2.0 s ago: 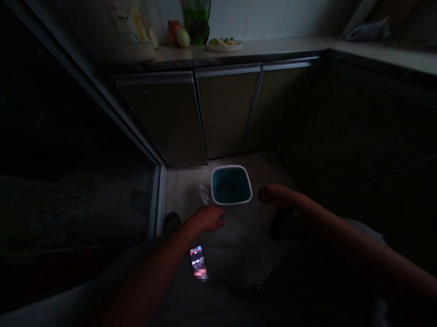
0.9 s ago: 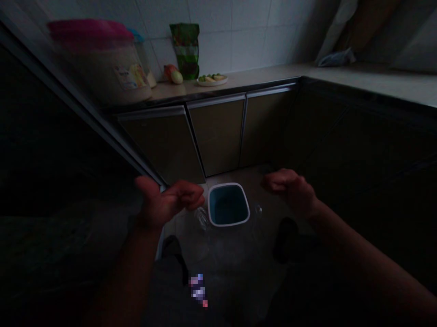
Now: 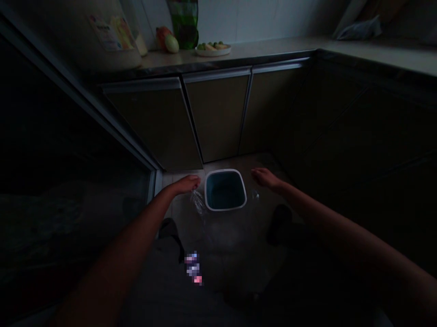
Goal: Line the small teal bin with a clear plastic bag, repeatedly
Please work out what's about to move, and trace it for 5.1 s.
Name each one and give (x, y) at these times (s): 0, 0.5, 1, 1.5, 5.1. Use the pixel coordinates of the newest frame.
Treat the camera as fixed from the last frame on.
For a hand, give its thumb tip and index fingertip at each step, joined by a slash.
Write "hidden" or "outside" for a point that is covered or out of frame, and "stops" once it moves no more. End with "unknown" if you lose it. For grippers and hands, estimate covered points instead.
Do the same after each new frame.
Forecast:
clear plastic bag: (225, 224) (225, 224) (223, 225) (223, 223) (251, 206)
white hinged bin rim: (225, 190) (225, 190) (225, 187) (223, 164) (221, 154)
left hand: (203, 181)/(197, 186) (193, 206)/(194, 203) (200, 201)/(200, 200) (199, 196)/(201, 194) (164, 185)/(174, 175)
right hand: (249, 170)/(253, 177) (238, 210)/(236, 211) (235, 203)/(235, 206) (236, 158)/(234, 158) (286, 159)/(275, 138)

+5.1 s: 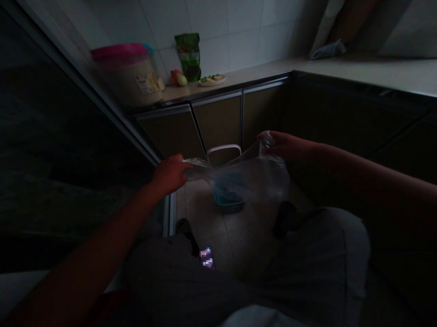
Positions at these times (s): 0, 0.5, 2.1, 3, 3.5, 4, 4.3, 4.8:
clear plastic bag: (242, 182) (226, 178) (222, 180) (227, 183) (229, 186) stops
left hand: (186, 175)/(192, 169) (191, 197)/(192, 169) (206, 193)/(208, 176) (215, 187)/(214, 174) (209, 189)/(206, 176) (204, 187)/(204, 183) (215, 191)/(217, 189) (216, 198)/(217, 199)
right hand: (265, 151)/(257, 139) (260, 169)/(255, 151) unknown

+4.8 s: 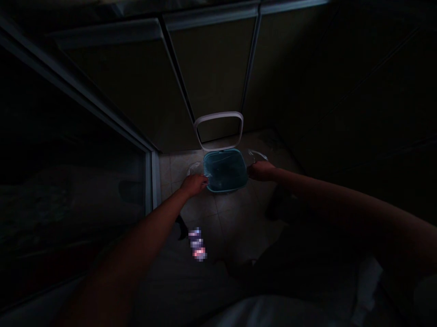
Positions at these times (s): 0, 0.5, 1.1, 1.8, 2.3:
left hand: (206, 184)/(207, 185) (204, 188)/(207, 190) (203, 193)/(204, 195) (200, 168)/(199, 165) (195, 159)/(197, 164)
right hand: (250, 175)/(250, 176) (254, 180)/(254, 181) (251, 187)/(251, 186) (247, 162)/(247, 160) (247, 154)/(248, 156)

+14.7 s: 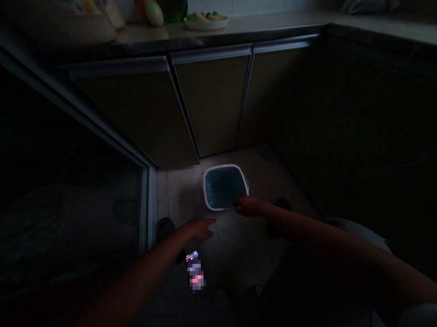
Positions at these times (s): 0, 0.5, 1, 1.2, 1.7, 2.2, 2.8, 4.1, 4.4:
clear plastic bag: (225, 187) (225, 187) (225, 187) (225, 187) (225, 187) (225, 187) (231, 199) (244, 285) (240, 262)
white hinged bin rim: (225, 187) (222, 167) (219, 147) stops
left hand: (212, 235)/(215, 220) (208, 229)/(214, 208) (207, 226)/(215, 208) (208, 227)/(215, 207) (198, 195)/(199, 193) (204, 191)/(202, 194) (204, 182)/(203, 191) (144, 207)/(154, 187) (190, 208)/(193, 201)
right hand: (238, 210)/(236, 207) (239, 166)/(234, 169) (240, 152)/(235, 132) (240, 150)/(235, 132) (251, 157)/(248, 147) (248, 177)/(247, 181) (259, 166)/(260, 178) (335, 193)/(327, 200) (282, 203)/(288, 208)

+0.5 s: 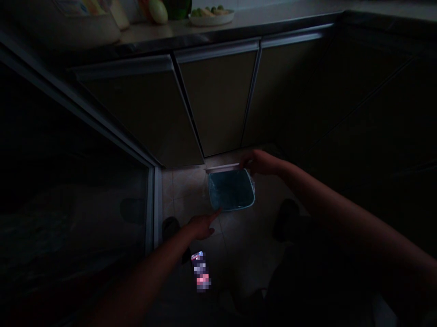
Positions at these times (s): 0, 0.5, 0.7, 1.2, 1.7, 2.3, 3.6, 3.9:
clear plastic bag: (231, 190) (231, 190) (231, 190) (231, 190) (231, 188) (237, 202) (255, 304) (248, 269)
white hinged bin rim: (227, 168) (224, 147) stops
left hand: (213, 232)/(220, 210) (213, 228)/(220, 209) (213, 229)/(221, 209) (204, 196)/(205, 194) (209, 192)/(208, 195) (209, 184)/(208, 193) (148, 215)/(159, 192) (196, 211)/(198, 204)
right hand: (245, 167)/(240, 170) (247, 152)/(241, 131) (247, 151)/(241, 131) (258, 157)/(255, 147) (254, 178)/(253, 182) (268, 168)/(268, 180) (359, 203)/(347, 209) (292, 207)/(299, 213)

